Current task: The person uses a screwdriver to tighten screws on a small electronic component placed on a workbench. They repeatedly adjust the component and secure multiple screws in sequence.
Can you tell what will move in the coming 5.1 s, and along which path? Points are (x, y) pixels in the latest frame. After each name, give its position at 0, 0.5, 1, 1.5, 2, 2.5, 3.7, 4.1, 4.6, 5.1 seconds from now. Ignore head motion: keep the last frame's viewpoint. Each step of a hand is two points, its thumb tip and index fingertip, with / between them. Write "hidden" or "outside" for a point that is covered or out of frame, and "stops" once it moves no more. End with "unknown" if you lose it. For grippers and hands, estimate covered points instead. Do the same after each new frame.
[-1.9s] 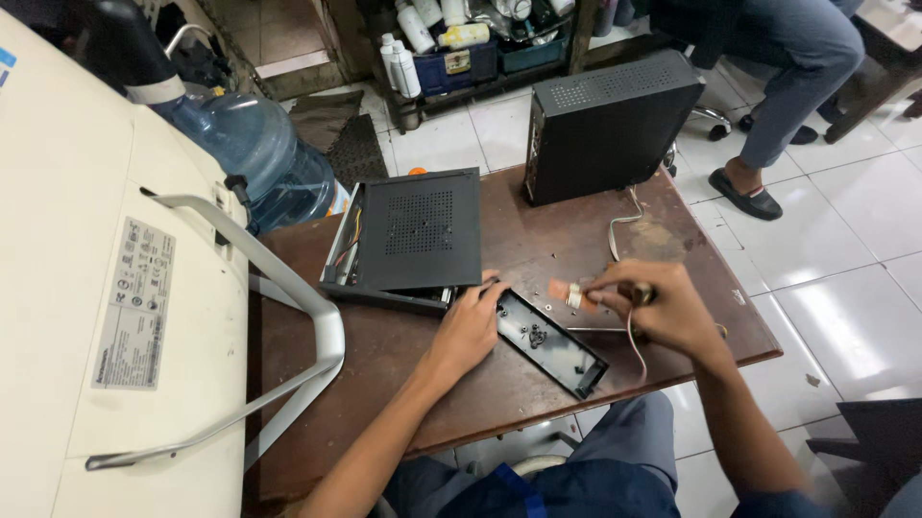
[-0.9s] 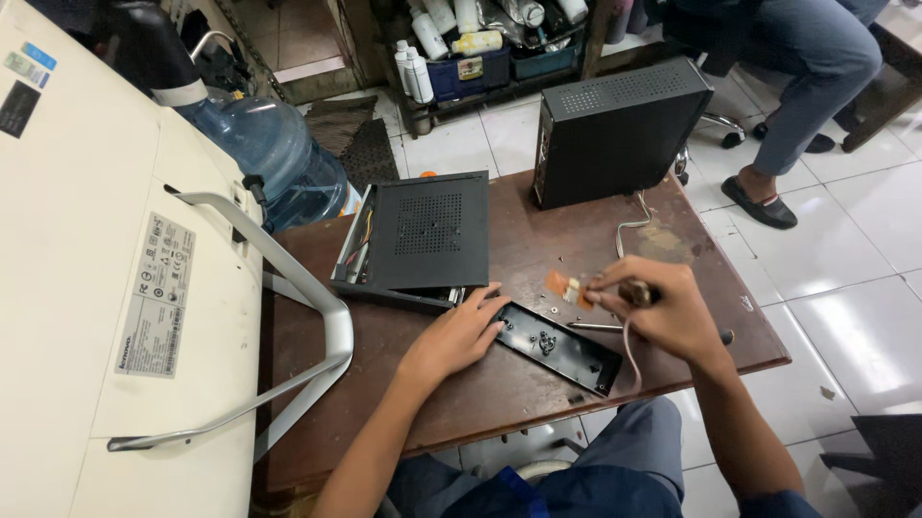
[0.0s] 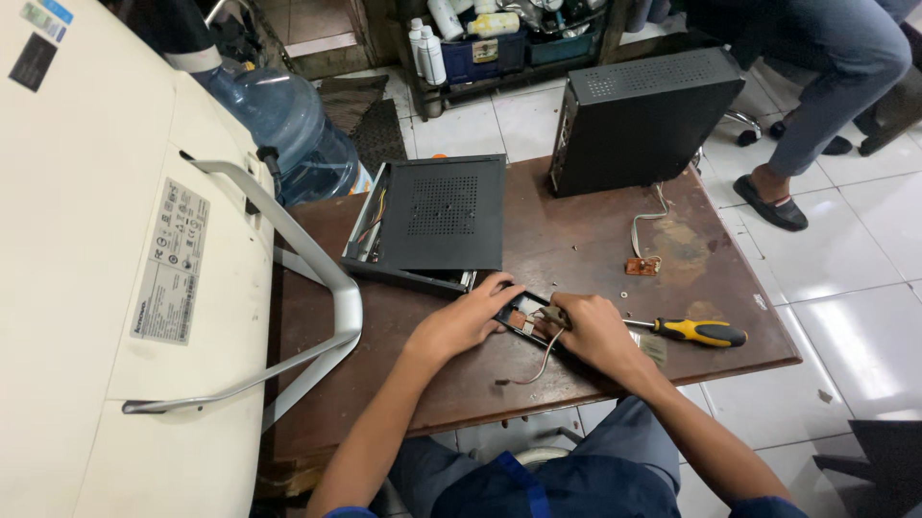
black plastic front panel: (547, 321) (545, 319) (553, 331) (565, 345) (567, 348) (568, 350) (577, 366) (580, 370) (571, 340) (573, 333)
wooden-handled paintbrush: (634, 342) (629, 335) (619, 324) (618, 322) (611, 295) (605, 294) (603, 300) (604, 299) (652, 308) (666, 239)
left hand: (501, 330)/(521, 291) (502, 330)/(521, 289) (503, 331)/(521, 290) (506, 336)/(524, 293) (509, 335)/(526, 296) (516, 325)/(526, 294) (512, 337)/(529, 300) (511, 339)/(531, 299) (514, 350)/(530, 294) (512, 351)/(523, 296)
right hand: (549, 329)/(556, 318) (549, 326)/(554, 323) (550, 328)/(551, 320) (550, 326)/(548, 315) (566, 322)/(534, 320) (561, 326)/(527, 324) (560, 339)/(533, 336) (552, 337)/(537, 341) (595, 342)/(561, 323) (675, 280)/(659, 266)

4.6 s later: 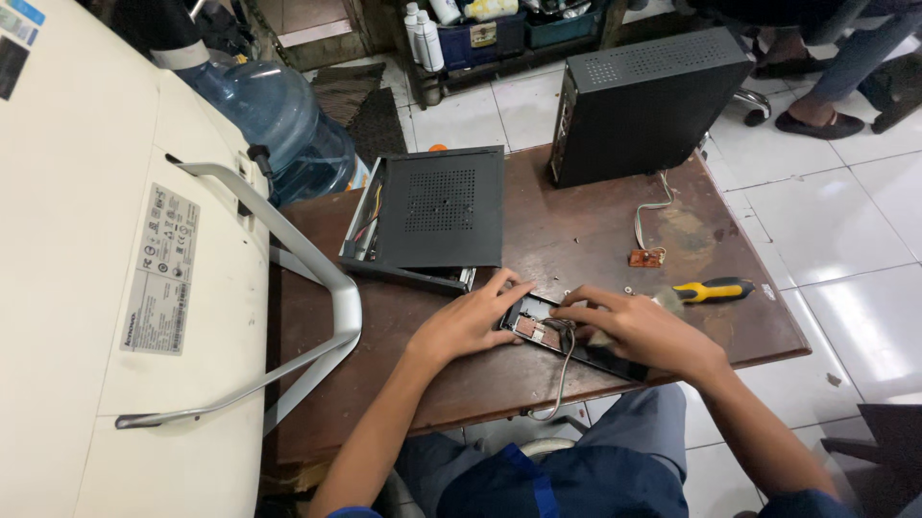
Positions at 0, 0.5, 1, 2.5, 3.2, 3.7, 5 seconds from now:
black plastic front panel: (573, 337) (575, 330) (576, 328) (574, 333) (578, 340) (576, 341) (566, 318)
wooden-handled paintbrush: (655, 305) (669, 234) (615, 226) stops
right hand: (598, 339)/(562, 320) (679, 276)/(663, 261) (610, 267)/(593, 262) (545, 319)/(546, 322) (552, 319)/(555, 330) (554, 324)/(556, 334) (558, 347)/(558, 340)

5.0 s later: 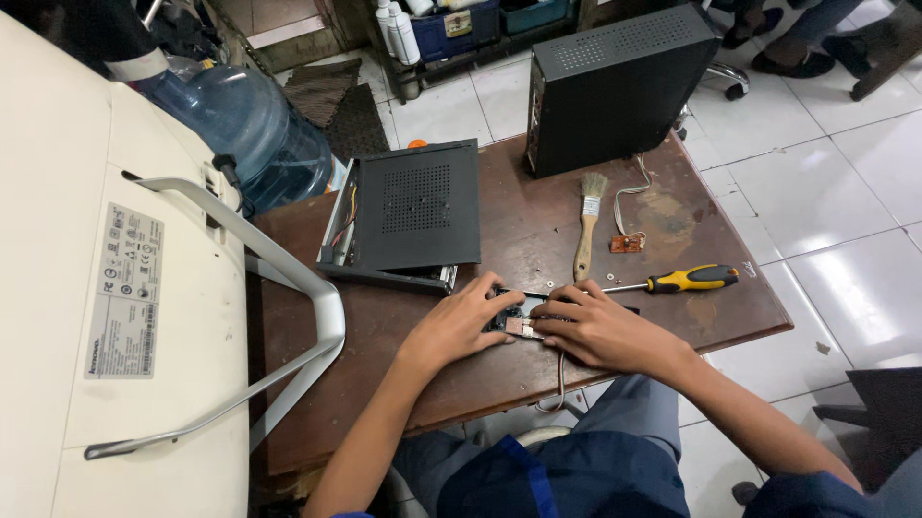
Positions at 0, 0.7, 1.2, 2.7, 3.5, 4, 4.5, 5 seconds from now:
black plastic front panel: (547, 311) (560, 315) (557, 314) (559, 304) (558, 306) (570, 319) (565, 333) (569, 333)
small USB circuit board with cable: (521, 327) (525, 334) (529, 332) (540, 325) (536, 317) (532, 322) (532, 334) (535, 334)
left hand: (507, 343)/(520, 299) (518, 339)/(516, 301) (514, 334)/(515, 300) (527, 327)/(531, 285) (523, 314)/(524, 293) (523, 314)/(522, 294) (519, 329)/(527, 291) (524, 327)/(530, 293)
right hand: (539, 341)/(540, 334) (541, 343)/(536, 338) (553, 344)/(543, 325) (560, 324)/(555, 292) (571, 302)/(562, 279) (656, 226)/(646, 219) (597, 254)/(598, 244) (611, 278)/(611, 272)

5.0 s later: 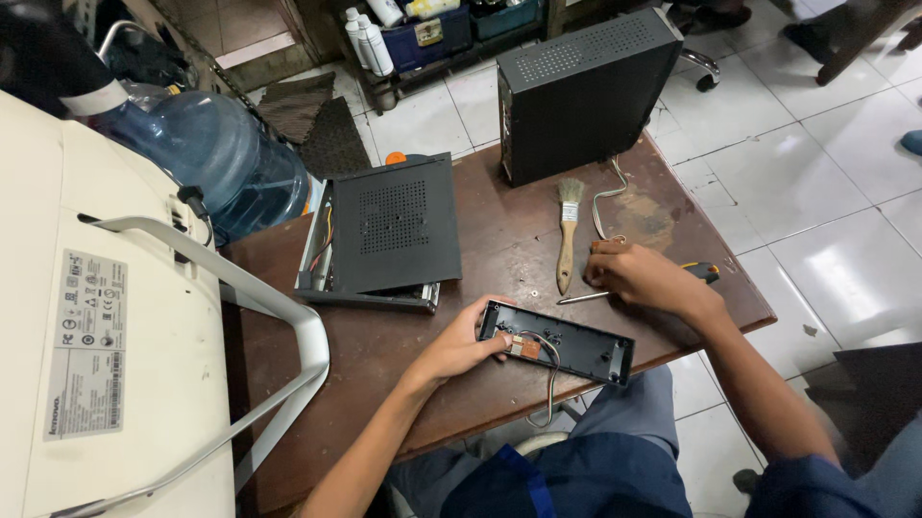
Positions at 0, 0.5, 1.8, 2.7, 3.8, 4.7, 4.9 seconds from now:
black plastic front panel: (558, 342) (559, 337) (557, 334) (555, 334) (554, 312) (548, 304) (548, 303)
small USB circuit board with cable: (523, 347) (524, 342) (523, 338) (523, 339) (517, 328) stops
left hand: (511, 340)/(515, 304) (510, 337)/(512, 299) (508, 336)/(510, 298) (509, 337)/(512, 299) (508, 325)/(509, 287) (507, 320)/(507, 280) (510, 319)/(510, 279)
right hand: (595, 284)/(594, 277) (607, 283)/(594, 267) (594, 282)/(590, 267) (543, 324)/(542, 322) (517, 324)/(521, 320) (511, 314)/(517, 313) (512, 312)/(517, 311)

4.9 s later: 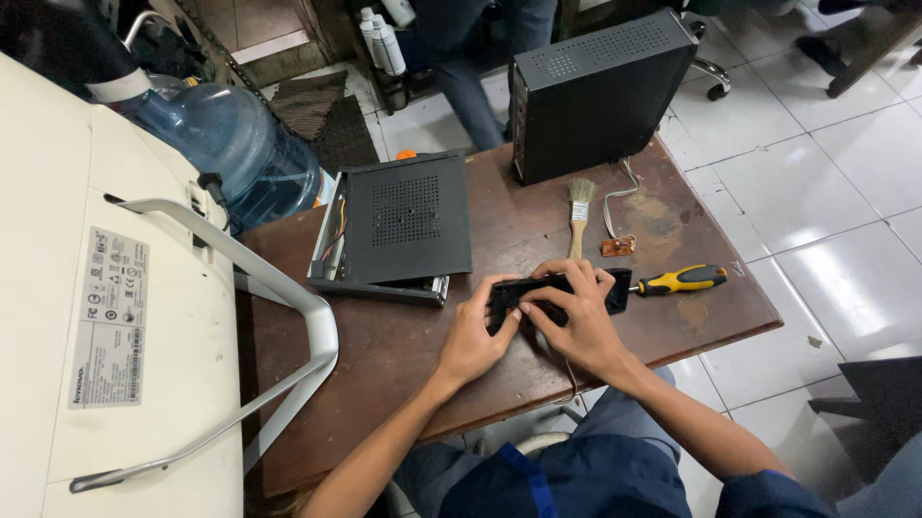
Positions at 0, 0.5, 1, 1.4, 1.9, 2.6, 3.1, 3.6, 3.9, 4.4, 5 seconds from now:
yellow and black screwdriver: (661, 283) (661, 283) (661, 283) (661, 283) (667, 298) (747, 289) (687, 307) (644, 301) (633, 313) (645, 319) (657, 287)
right hand: (523, 305)/(527, 305) (524, 305)/(528, 305) (528, 307)/(528, 297) (667, 255)/(664, 236) (692, 272)/(682, 260) (754, 304)/(784, 282) (717, 344)/(727, 308) (678, 332)/(683, 301) (650, 347)/(661, 312) (665, 353)/(677, 318) (687, 306)/(688, 278)

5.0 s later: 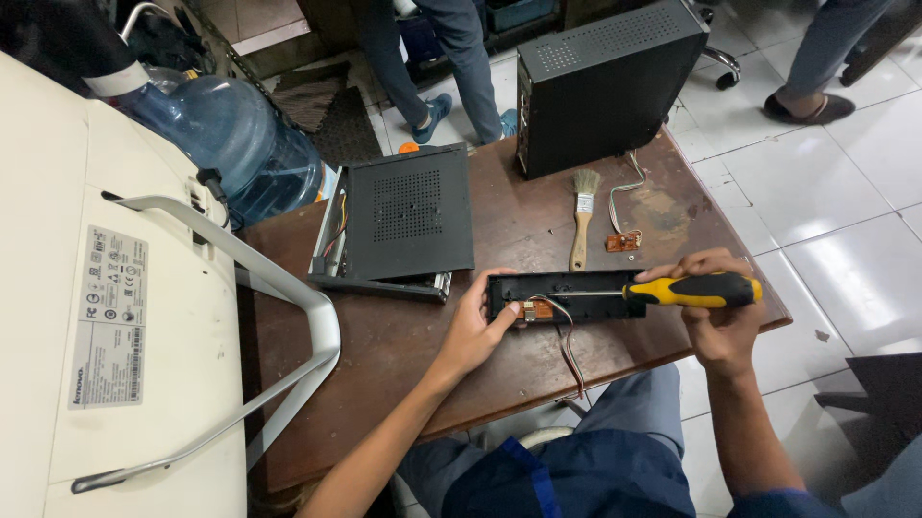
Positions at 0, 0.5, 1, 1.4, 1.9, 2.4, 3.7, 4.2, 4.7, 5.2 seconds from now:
yellow and black screwdriver: (663, 291) (665, 292) (684, 291) (692, 290) (655, 289) (658, 288) (643, 306) (642, 309) (640, 303) (654, 296)
right hand: (693, 304)/(695, 275) (704, 313)/(701, 276) (729, 312)/(729, 274) (741, 304)/(742, 276) (696, 305)/(691, 269) (706, 305)/(699, 266) (686, 327)/(685, 293) (681, 327)/(678, 294) (686, 316)/(681, 286) (704, 309)/(699, 276)

